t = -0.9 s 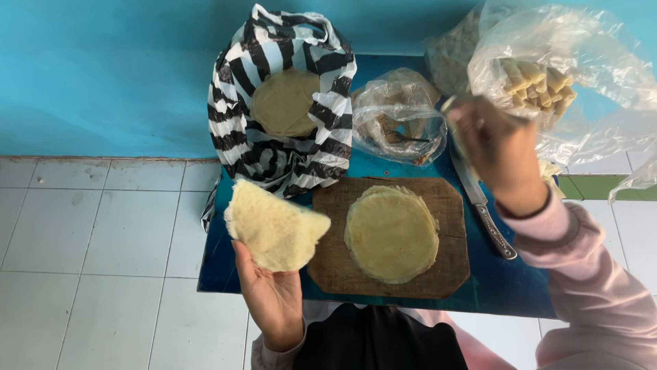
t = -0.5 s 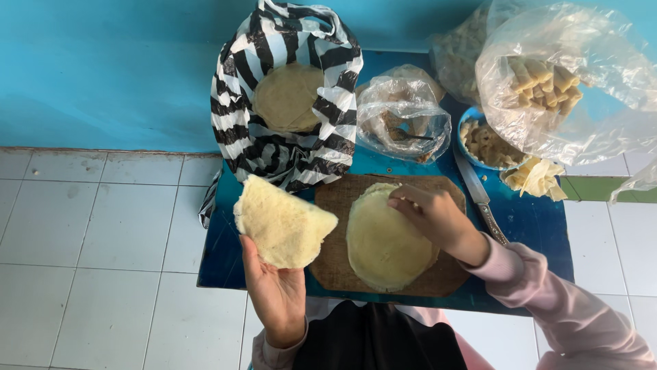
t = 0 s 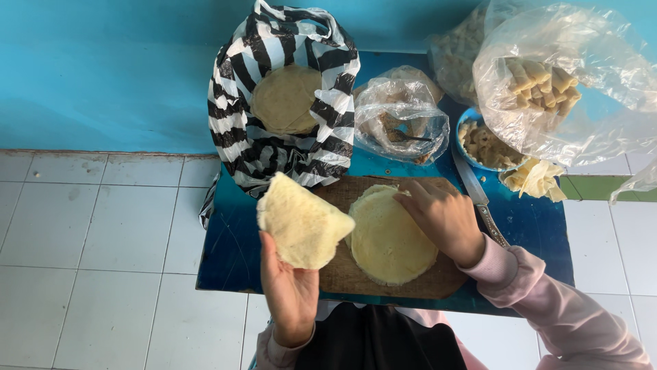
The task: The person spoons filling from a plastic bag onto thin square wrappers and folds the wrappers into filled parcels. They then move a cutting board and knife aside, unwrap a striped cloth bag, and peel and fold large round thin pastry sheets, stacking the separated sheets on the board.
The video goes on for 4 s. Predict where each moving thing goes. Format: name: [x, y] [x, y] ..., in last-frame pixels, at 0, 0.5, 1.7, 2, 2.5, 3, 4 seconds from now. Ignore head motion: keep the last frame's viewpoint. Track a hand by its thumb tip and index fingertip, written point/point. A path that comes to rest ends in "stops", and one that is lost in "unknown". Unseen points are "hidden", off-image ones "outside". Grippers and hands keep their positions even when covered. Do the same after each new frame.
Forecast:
folded round thin pastry sheets: [303, 223] [351, 215] [376, 197] [376, 201] [373, 203] [373, 197] [363, 203]
left hand: [260, 239]/[281, 210] [309, 223]/[337, 197] [354, 227]/[386, 207] [356, 228]/[384, 204] [348, 221]/[376, 202] [356, 214]/[376, 198] [356, 213]/[369, 194]
right hand: [400, 200]/[409, 191] [410, 190]/[412, 183] [379, 241]/[379, 219] [379, 234]/[377, 222] [376, 227]/[373, 218] [378, 226]/[386, 203] [370, 210]/[378, 194]

